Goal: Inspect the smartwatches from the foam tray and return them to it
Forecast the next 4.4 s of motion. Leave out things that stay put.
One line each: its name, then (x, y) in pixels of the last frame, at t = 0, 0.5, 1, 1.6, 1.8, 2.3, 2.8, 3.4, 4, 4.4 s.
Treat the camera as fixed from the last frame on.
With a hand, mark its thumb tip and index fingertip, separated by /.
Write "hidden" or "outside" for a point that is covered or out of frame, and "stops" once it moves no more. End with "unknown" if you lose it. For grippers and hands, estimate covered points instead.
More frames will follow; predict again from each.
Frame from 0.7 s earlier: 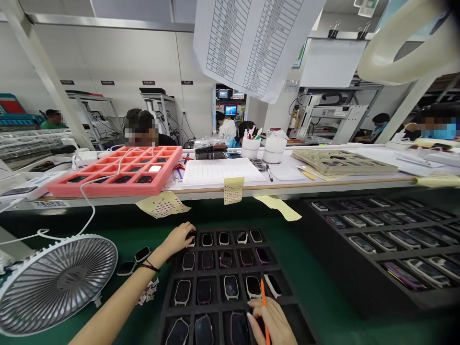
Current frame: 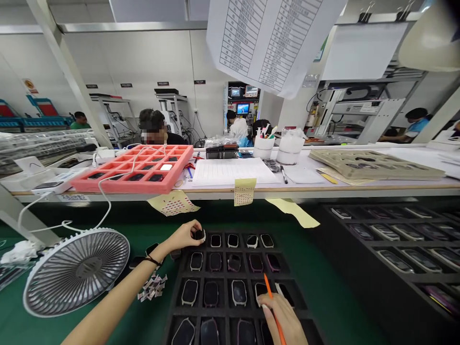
orange pry stick: (274, 307) (274, 306) (276, 310) (275, 312) (276, 309) (279, 314) (278, 310) (282, 315) (236, 273) hidden
stack of silver smartwatches: (198, 234) (217, 237) (217, 235) (217, 235) (231, 233) (234, 235) (253, 235) (251, 238) (222, 273) (191, 283)
left hand: (203, 241)/(202, 232) (216, 245)/(223, 234) (215, 244)/(223, 233) (217, 242)/(225, 232) (226, 239)/(237, 234) (232, 243)/(241, 235) (253, 247)/(260, 236) (252, 248)/(259, 235) (219, 283)/(231, 264) (176, 291)/(176, 272)
right hand: (267, 308)/(259, 308) (267, 306)/(259, 310) (269, 309)/(259, 310) (269, 308)/(259, 310) (270, 308)/(259, 311) (271, 307)/(260, 311) (269, 304)/(260, 309) (275, 301)/(261, 307) (218, 273)/(220, 259) (194, 267)/(192, 258)

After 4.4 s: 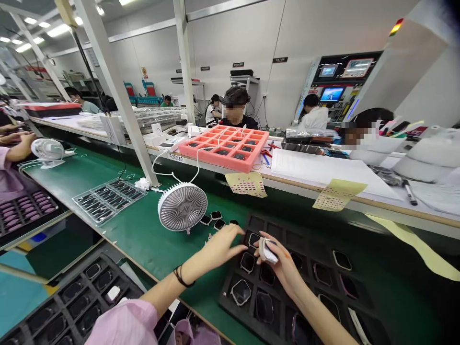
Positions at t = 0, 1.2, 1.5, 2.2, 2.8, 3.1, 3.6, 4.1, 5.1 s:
orange pry stick: hidden (296, 254) (295, 254) (294, 254) (293, 257) (292, 258) (285, 261) (288, 258) (327, 292)
stack of silver smartwatches: (267, 251) (274, 251) (274, 251) (273, 257) (273, 265) (271, 266) (265, 263) (267, 258) (305, 273)
left hand: (245, 251)/(246, 236) (219, 233)/(221, 235) (225, 231)/(226, 234) (257, 263)/(264, 265) (259, 269)/(265, 277) (259, 269)/(260, 274) (257, 265)/(247, 255) (221, 241)/(223, 240) (290, 254)/(281, 257)
right hand: (266, 241)/(260, 232) (279, 240)/(263, 237) (277, 240)/(263, 236) (273, 244)/(258, 244) (272, 250)/(259, 253) (270, 252)/(253, 253) (263, 250)/(250, 250) (267, 245)/(254, 243) (310, 269)/(310, 244)

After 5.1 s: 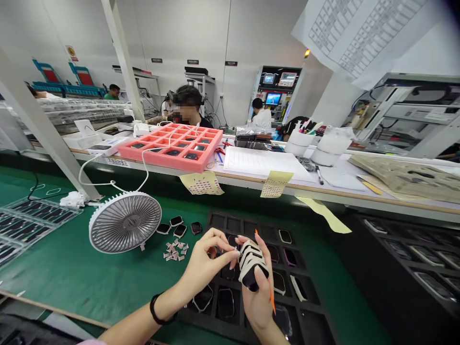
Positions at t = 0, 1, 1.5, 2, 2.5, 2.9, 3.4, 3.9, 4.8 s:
orange pry stick: (269, 278) (261, 270) (261, 286) (260, 288) (261, 272) (256, 274) (258, 273) (260, 273) (265, 280)
stack of silver smartwatches: (252, 265) (246, 266) (245, 283) (245, 281) (245, 266) (239, 270) (242, 271) (244, 270) (251, 269)
small metal connector: hidden hidden hidden hidden hidden hidden (183, 249) (195, 245) (240, 257)
left hand: (238, 251)/(232, 256) (239, 265)/(234, 266) (238, 291)/(240, 268) (235, 268)/(243, 260) (173, 251)/(174, 252) (176, 252)/(176, 254) (174, 250)/(178, 250) (190, 245)/(195, 244) (238, 261)/(240, 262)
right hand: (255, 262)/(256, 236) (246, 269)/(247, 242) (253, 286)/(241, 251) (251, 278)/(240, 250) (251, 256)/(245, 238) (246, 259)/(239, 239) (249, 261)/(240, 240) (252, 261)/(243, 239) (258, 265)/(255, 242)

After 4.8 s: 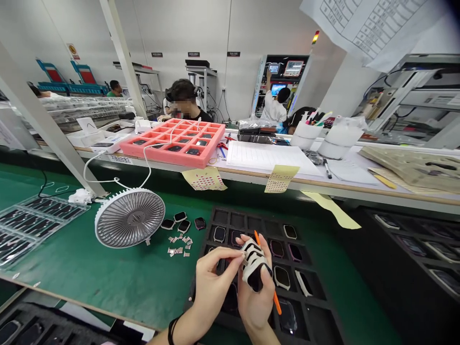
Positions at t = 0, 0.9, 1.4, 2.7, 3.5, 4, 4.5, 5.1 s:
orange pry stick: (270, 276) (278, 284) (284, 286) (337, 311) (328, 306) (293, 272) (290, 274) (285, 273)
stack of silver smartwatches: (255, 265) (264, 269) (271, 270) (317, 287) (306, 282) (269, 278) (264, 285) (260, 287)
small metal connector: (244, 253) (256, 259) (261, 261) hidden (255, 259) (270, 278) (264, 279) (262, 280)
left hand: (241, 257)/(244, 257) (251, 262)/(257, 266) (249, 272)/(262, 269) (251, 259)/(252, 256) (255, 261)/(254, 259) (262, 279)/(281, 293) (262, 279)/(271, 287) (258, 279)/(266, 286)
right hand: (262, 261)/(259, 238) (272, 272)/(275, 249) (278, 271)/(280, 251) (328, 283)/(323, 268) (317, 276)/(310, 261) (268, 258)/(262, 268) (264, 261)/(246, 271) (259, 261)/(239, 276)

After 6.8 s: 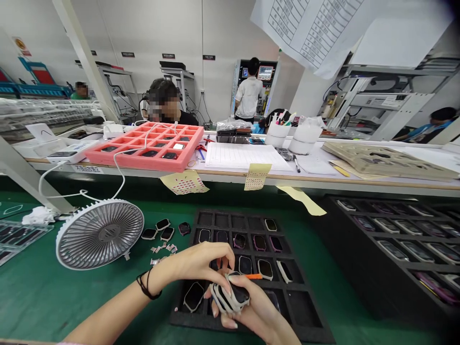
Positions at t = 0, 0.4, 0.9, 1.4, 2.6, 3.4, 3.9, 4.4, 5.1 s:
orange pry stick: (251, 277) (252, 233) (246, 225) (247, 226) (248, 227) (261, 229) stops
stack of silver smartwatches: (230, 292) (242, 238) (238, 225) (242, 226) (242, 228) (245, 233) (244, 235) (245, 236) (248, 233)
left hand: (232, 295)/(231, 273) (242, 252)/(247, 227) (236, 230)/(241, 219) (234, 234)/(244, 219) (237, 234)/(248, 221) (250, 243)/(252, 224) (249, 244)/(254, 227) (250, 245)/(255, 227) (250, 243)/(255, 220)
right hand: (226, 273)/(214, 285) (237, 229)/(235, 221) (237, 224)/(240, 213) (236, 228)/(240, 215) (236, 229)/(240, 214) (243, 235)/(242, 230) (242, 236)/(241, 231) (242, 237)/(242, 232) (242, 235)/(244, 229)

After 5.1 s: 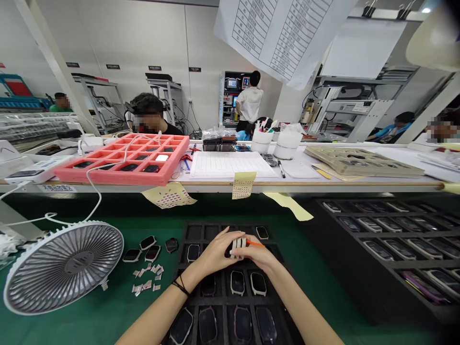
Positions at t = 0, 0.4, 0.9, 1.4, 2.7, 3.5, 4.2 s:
orange pry stick: (252, 244) (251, 247) (262, 235) (257, 240) (251, 244) stops
stack of silver smartwatches: (237, 247) (235, 250) (246, 233) (241, 237) (235, 243) stops
silver smartwatch: hidden hidden (217, 244) (219, 246) (213, 229) (213, 229) (195, 232)
left hand: (241, 259)/(244, 233) (240, 260)/(243, 240) (229, 252)/(228, 230) (220, 250)/(221, 242) (216, 228)/(213, 223) (215, 228)/(213, 224) (198, 232)/(198, 227)
right hand: (231, 251)/(234, 243) (232, 254)/(232, 246) (241, 233)/(240, 226) (235, 236)/(236, 228) (228, 243)/(229, 233) stops

